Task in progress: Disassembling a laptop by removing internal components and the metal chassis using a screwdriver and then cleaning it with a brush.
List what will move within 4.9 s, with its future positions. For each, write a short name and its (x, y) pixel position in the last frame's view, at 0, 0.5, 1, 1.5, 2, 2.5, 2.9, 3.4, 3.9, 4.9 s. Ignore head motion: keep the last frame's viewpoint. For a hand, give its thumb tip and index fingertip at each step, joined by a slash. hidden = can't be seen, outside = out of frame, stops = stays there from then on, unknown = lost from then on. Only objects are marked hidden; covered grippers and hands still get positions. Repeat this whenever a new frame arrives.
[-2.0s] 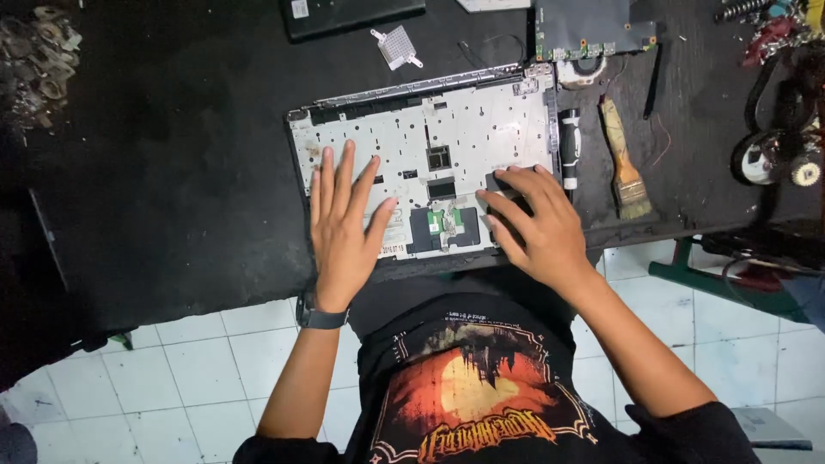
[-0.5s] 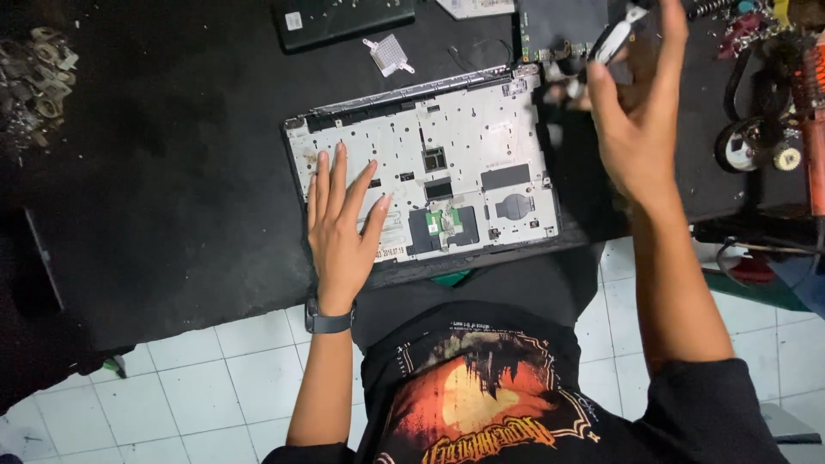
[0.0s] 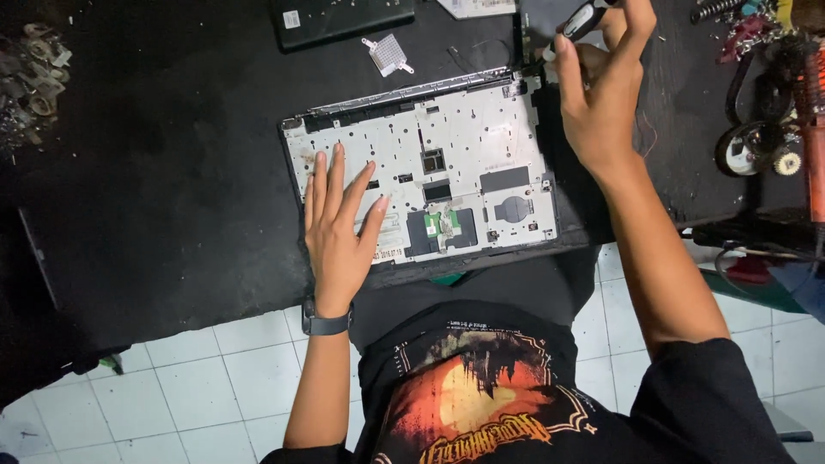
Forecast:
black and white screwdriver: (574, 28) (551, 39) (555, 35) (557, 40) (554, 40) (559, 35) (564, 36) (622, 47) (577, 44) (574, 38)
right hand: (568, 37)/outside (525, 51)/(572, 6) (515, 55)/outside (524, 59)/(584, 6) (523, 59)/(583, 7) (530, 56)/outside (534, 61)/outside (578, 61)/(696, 37) (550, 55)/(628, 15) (545, 49)/(623, 4)

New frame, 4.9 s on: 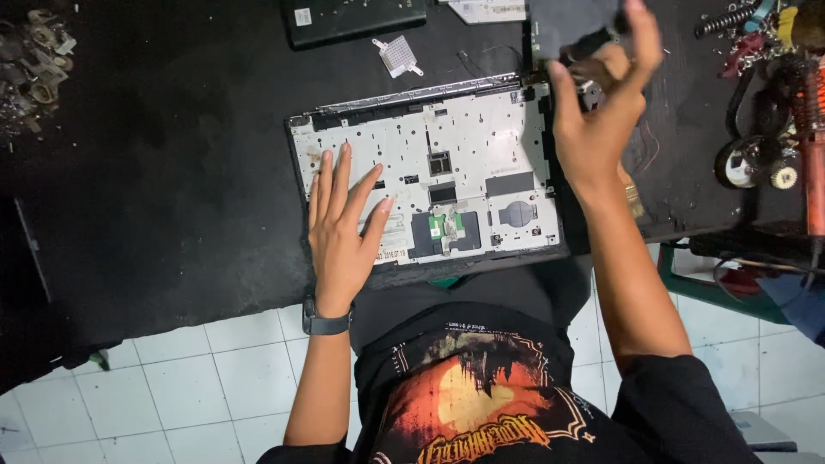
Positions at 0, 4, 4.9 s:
black and white screwdriver: (586, 46) (502, 175) (506, 173)
left hand: (388, 201)/(382, 164) outside outside
right hand: (556, 56)/(637, 14) (480, 194)/(533, 143) (481, 196)/(534, 143)

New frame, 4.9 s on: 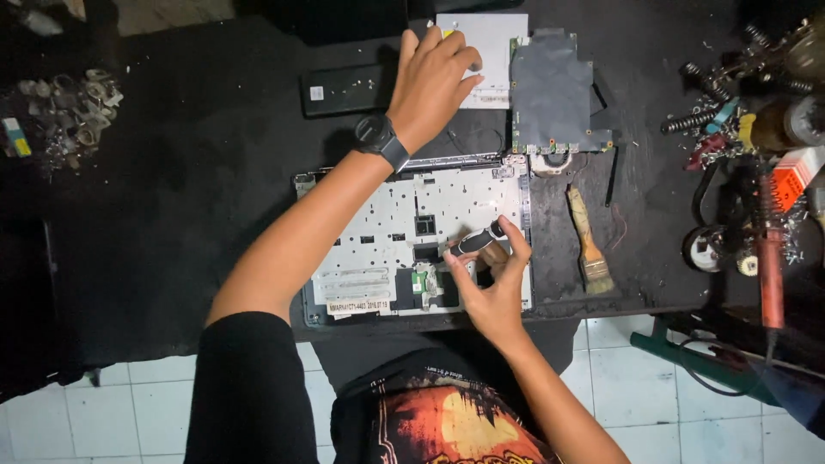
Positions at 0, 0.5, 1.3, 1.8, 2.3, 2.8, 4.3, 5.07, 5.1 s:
black and white screwdriver: (472, 244) (469, 247) (465, 248) (452, 223) (288, 147) (286, 148) (280, 171) stops
left hand: (478, 74)/(473, 67) (458, 57)/(457, 61) (379, 74)/(373, 65) (348, 242)/(330, 204) (351, 253)/(316, 213) (352, 254)/(319, 214) (357, 252)/(326, 212) stops
right hand: (450, 261)/(497, 220) (449, 263)/(497, 222) (445, 266)/(493, 224) (433, 230)/(506, 193) (287, 163)/(286, 120) (283, 164)/(284, 120) (287, 184)/(264, 151) (284, 183)/(264, 141) (284, 184)/(262, 140)

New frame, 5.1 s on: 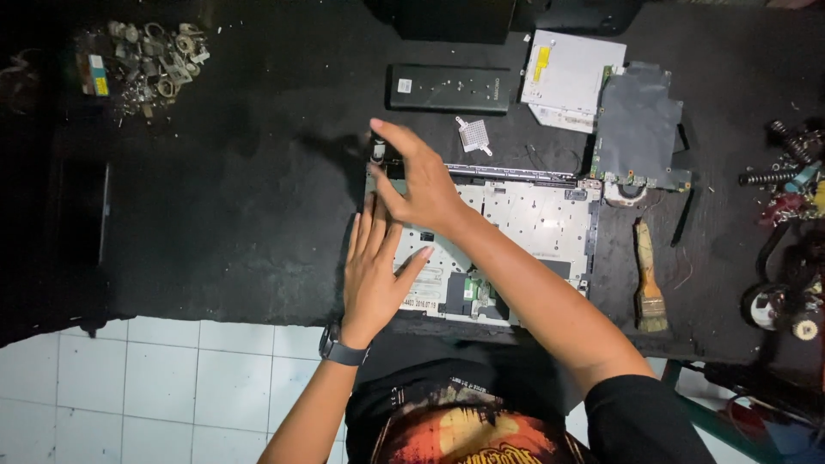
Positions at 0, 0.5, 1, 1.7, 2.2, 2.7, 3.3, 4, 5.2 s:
black and white screwdriver: (378, 152) (381, 139) (414, 117) (394, 128) (377, 146) (381, 141) (401, 123) (386, 132) (397, 128)
left hand: (431, 249)/(403, 201) (431, 249)/(405, 202) (426, 253)/(408, 204) (436, 238)/(391, 187) (435, 237)/(390, 186) (435, 236)/(390, 185) (435, 236)/(390, 186) (433, 237)/(397, 206) (434, 237)/(390, 188)
right hand: (373, 166)/(371, 118) (382, 155)/(384, 104) (390, 132)/(440, 76) (377, 144)/(406, 90) (364, 163)/(375, 119) (363, 160)/(383, 109) (383, 141)/(424, 82) (375, 153)/(400, 100) (382, 142)/(416, 85)

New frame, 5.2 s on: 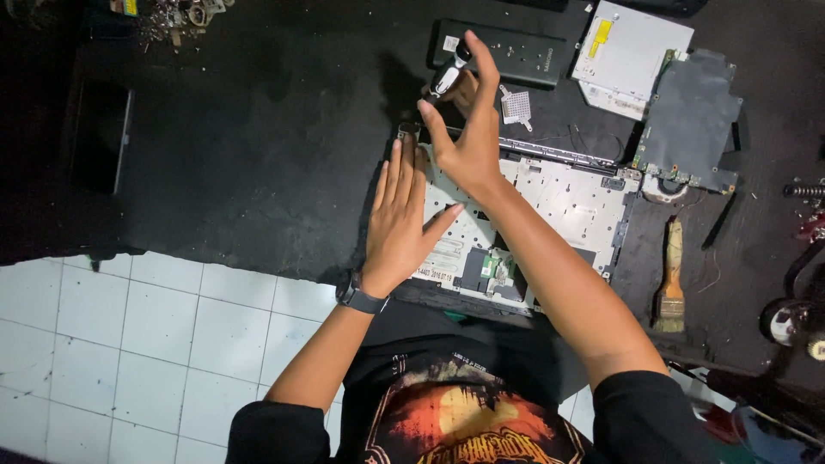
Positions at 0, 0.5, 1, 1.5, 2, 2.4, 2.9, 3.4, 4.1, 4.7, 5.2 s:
black and white screwdriver: (442, 85) (432, 89) (432, 87) (464, 74) (477, 67) stops
left hand: (462, 208)/(421, 152) (462, 208)/(424, 151) (461, 208)/(423, 155) (411, 145)/(414, 125) (413, 131)/(413, 128) (411, 132)/(402, 129) (407, 117)/(403, 123) (412, 132)/(410, 126) (409, 122)/(400, 127) (411, 115)/(399, 128) (414, 132)/(400, 133)
right hand: (424, 99)/(470, 40) (417, 108)/(451, 51) (414, 104)/(453, 44) (440, 90)/(503, 34) (451, 81)/(520, 28) (450, 84)/(518, 28) stops

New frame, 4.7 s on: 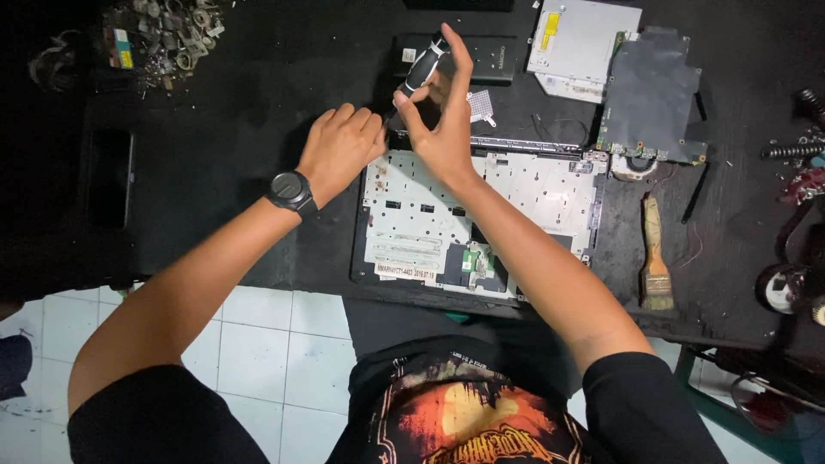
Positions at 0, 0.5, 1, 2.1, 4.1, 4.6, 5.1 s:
black and white screwdriver: (418, 75) (417, 74) (443, 67) (638, 216) (590, 222) (594, 215) (601, 217)
left hand: (377, 124)/(367, 137) (380, 139)/(367, 141) (375, 83)/(378, 84) (446, 62)/(462, 46) outside unknown
right hand: (398, 91)/(446, 30) (395, 91)/(443, 31) (413, 80)/(480, 28) (607, 220)/(713, 200) (558, 231)/(646, 196) (561, 227)/(648, 190) (565, 233)/(648, 203)

